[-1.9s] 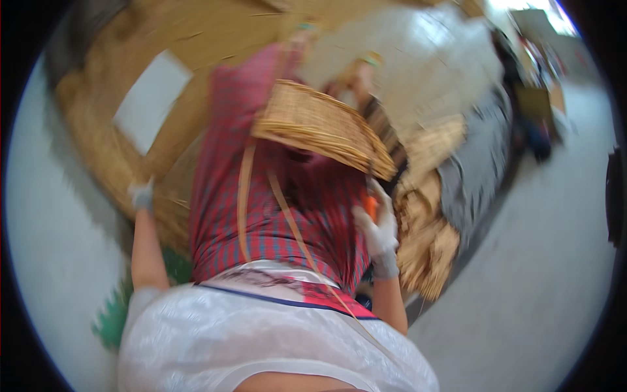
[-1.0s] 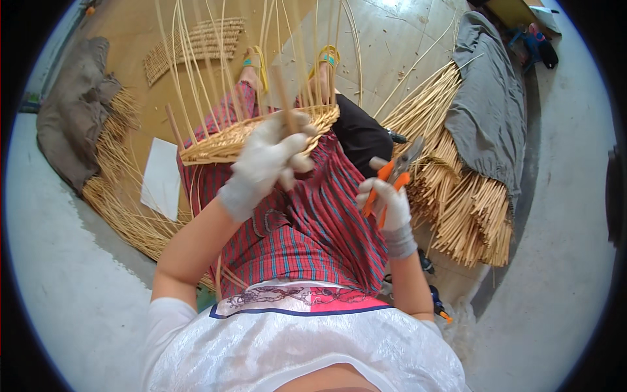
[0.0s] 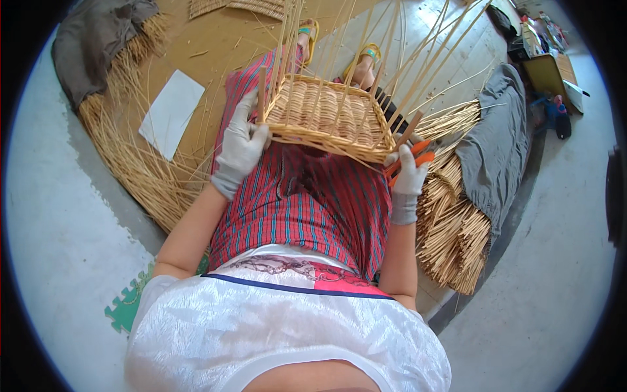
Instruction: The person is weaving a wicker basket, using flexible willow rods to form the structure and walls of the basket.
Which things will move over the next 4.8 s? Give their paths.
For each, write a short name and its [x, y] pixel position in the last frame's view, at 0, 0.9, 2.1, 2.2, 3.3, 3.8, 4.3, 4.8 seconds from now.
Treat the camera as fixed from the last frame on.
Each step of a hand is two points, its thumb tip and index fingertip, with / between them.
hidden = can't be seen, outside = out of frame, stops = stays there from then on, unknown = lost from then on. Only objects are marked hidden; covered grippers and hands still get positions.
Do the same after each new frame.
unfinished wicker basket: [325, 118] [317, 119] [383, 63] [358, 78] [324, 118] [312, 115] [333, 124] [323, 125]
orange-handled pruning shears: [416, 155] [403, 176] [490, 137] [459, 142] [312, 161] [426, 206] [445, 158] [412, 164]
thin willow offcuts: hidden [355, 256] hidden hidden [290, 198] [344, 184] [287, 134] [244, 170]
left hand: [266, 127]/[264, 105] [340, 237]/[353, 235] [284, 68]/[293, 55] [273, 86]/[281, 73] [296, 205]/[304, 202] [368, 145]/[375, 139] [329, 124]/[331, 88] [249, 125]/[257, 116]
right hand: [405, 145]/[411, 136] [396, 175]/[409, 163] [478, 126]/[479, 113] [441, 138]/[442, 124] [315, 175]/[336, 154] [415, 199]/[413, 202] [436, 154]/[431, 148] [399, 166]/[405, 155]

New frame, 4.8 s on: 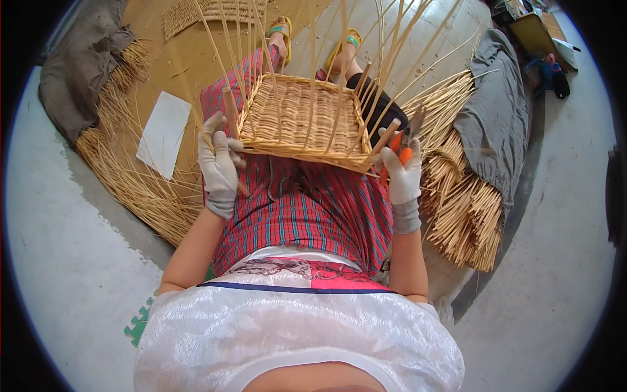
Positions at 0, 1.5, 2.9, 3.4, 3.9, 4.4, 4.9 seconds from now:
unfinished wicker basket: [304, 120] [294, 120] [294, 120] [294, 120] [299, 112] [310, 127] [309, 137]
orange-handled pruning shears: [404, 145] [316, 158] [316, 182] [406, 194] hidden hidden hidden
thin willow offcuts: [231, 178] [321, 212] [194, 159] hidden hidden hidden hidden
left hand: [229, 133]/[235, 123] [328, 208]/[331, 203] [185, 158]/[190, 150] [186, 193]/[166, 204] [349, 166]/[373, 153] [298, 174]/[312, 154] [235, 149]/[224, 111]
right hand: [390, 149]/[395, 137] [343, 159]/[342, 139] [329, 190]/[335, 163] [391, 196]/[408, 178] [372, 207]/[370, 208] [426, 139]/[426, 131] [402, 166]/[394, 166]

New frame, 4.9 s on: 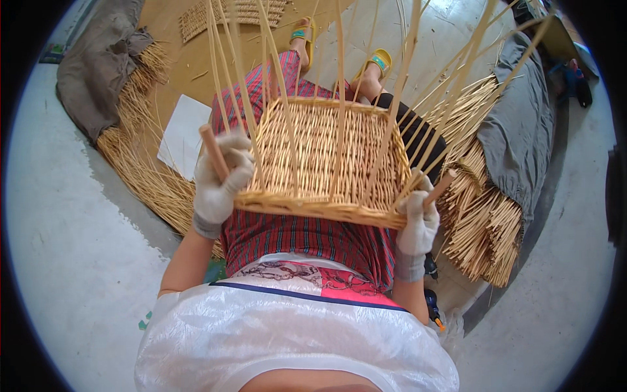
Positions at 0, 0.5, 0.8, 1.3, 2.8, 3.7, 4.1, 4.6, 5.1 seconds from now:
unfinished wicker basket: [323, 159] [347, 149] [343, 149] [332, 129] [342, 119] [333, 121] [338, 126] [336, 124] [327, 124]
large loose bundle of willow rods: [465, 116] [465, 116] [465, 116] [465, 116] [465, 116] [443, 131] [445, 153] [450, 137] [439, 130]
left hand: [246, 175]/[235, 135] [240, 167]/[239, 146] [235, 144]/[236, 129] [181, 124]/[179, 114] [276, 155]/[270, 137] [264, 165]/[258, 145] [261, 164]/[257, 144] [262, 164]/[255, 146] [257, 171]/[251, 152]
right hand: [418, 193]/[410, 190] [419, 186]/[414, 194] [398, 175]/[404, 167] [421, 151]/[424, 141] [400, 157]/[404, 155] [463, 156]/[476, 151] [484, 194]/[480, 179] [473, 178]/[477, 174] [465, 151]/[459, 166]

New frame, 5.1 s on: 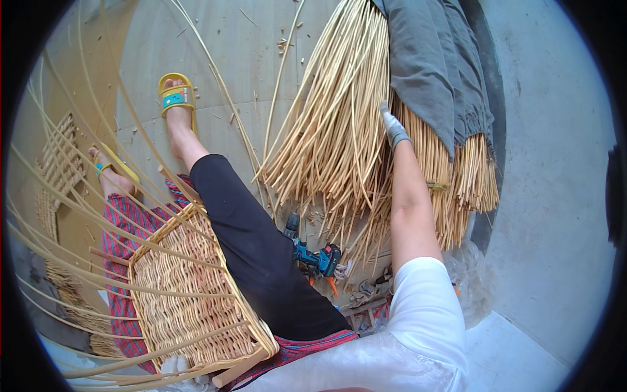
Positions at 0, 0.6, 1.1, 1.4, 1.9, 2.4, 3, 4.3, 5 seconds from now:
unfinished wicker basket: [194, 299] [196, 293] [193, 288] [189, 286] [189, 285] [190, 281] [190, 283] [190, 274] [193, 303]
large loose bundle of willow rods: [333, 108] [312, 103] [330, 129] stops
handful of long willow rods: hidden hidden hidden hidden hidden hidden [321, 112] [347, 96] [375, 144]
left hand: [196, 371]/[179, 361] [195, 365]/[176, 350] [188, 356]/[170, 342] [187, 356]/[171, 342] [189, 353]/[170, 338] [187, 351]/[170, 337] [191, 355]/[173, 340] [192, 346]/[176, 332] [215, 369]/[210, 365]
right hand: [381, 104]/[384, 119] [303, 119]/[352, 104] [355, 167]/[359, 155] [344, 171]/[344, 168] [329, 174]/[327, 173] [327, 164]/[335, 162] [325, 130]/[338, 129] [340, 119]/[333, 124] [372, 162]/[368, 179]

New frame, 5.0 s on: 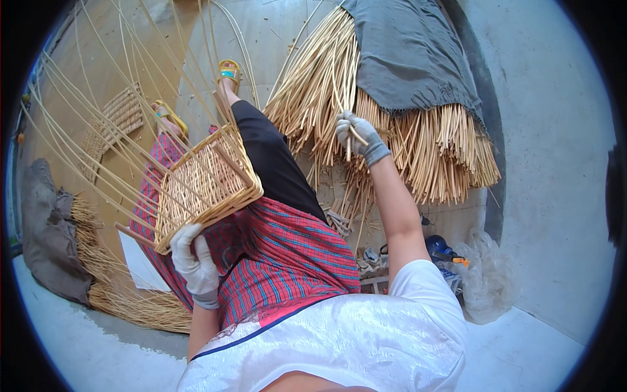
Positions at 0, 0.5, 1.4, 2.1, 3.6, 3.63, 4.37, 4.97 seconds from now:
handful of long willow rods: [345, 93] [308, 163] [80, 264] [86, 241] [255, 134] [255, 135] [130, 195] [218, 145]
single willow rod: hidden [307, 211] [302, 185] [254, 65] hidden hidden hidden hidden
single willow rod: hidden hidden hidden hidden hidden hidden [139, 201] [250, 95]
left hand: [199, 236]/[197, 227] [318, 185]/[319, 180] [119, 353]/[92, 313] [186, 256]/[187, 250] [271, 202]/[269, 197] [271, 202]/[268, 197] [236, 266]/[233, 248] [266, 248]/[262, 242]
right hand: [347, 109]/[343, 116] [310, 202]/[282, 212] [291, 230]/[277, 233] [277, 186]/[277, 188] [331, 105]/[337, 111] [328, 108]/[334, 115] [237, 231]/[227, 228] [262, 168]/[266, 168]

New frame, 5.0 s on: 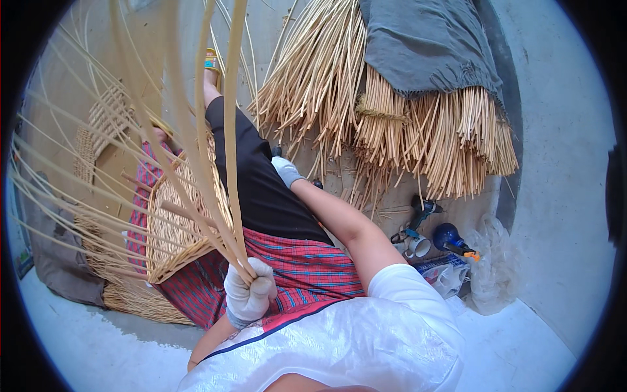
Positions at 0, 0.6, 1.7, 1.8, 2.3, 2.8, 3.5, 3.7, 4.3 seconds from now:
large loose bundle of willow rods: [315, 76] [315, 76] [323, 67] [328, 66] [319, 65] stops
handful of long willow rods: [204, 162] [250, 135] [261, 138] [265, 136] [262, 139] [267, 140] [268, 140] [268, 140] [262, 140]
single willow rod: [250, 73] [242, 48] stops
left hand: [268, 282]/[264, 270] [276, 230]/[274, 226] [283, 227]/[282, 220] [284, 227]/[282, 220] [285, 231]/[282, 221] stops
right hand: [267, 157]/[272, 154] [328, 91]/[346, 87] [324, 94]/[327, 96] [316, 96]/[330, 98] [323, 94]/[321, 91] [313, 95]/[323, 97] [314, 91]/[321, 98] [310, 88]/[317, 95] [308, 93]/[316, 98]

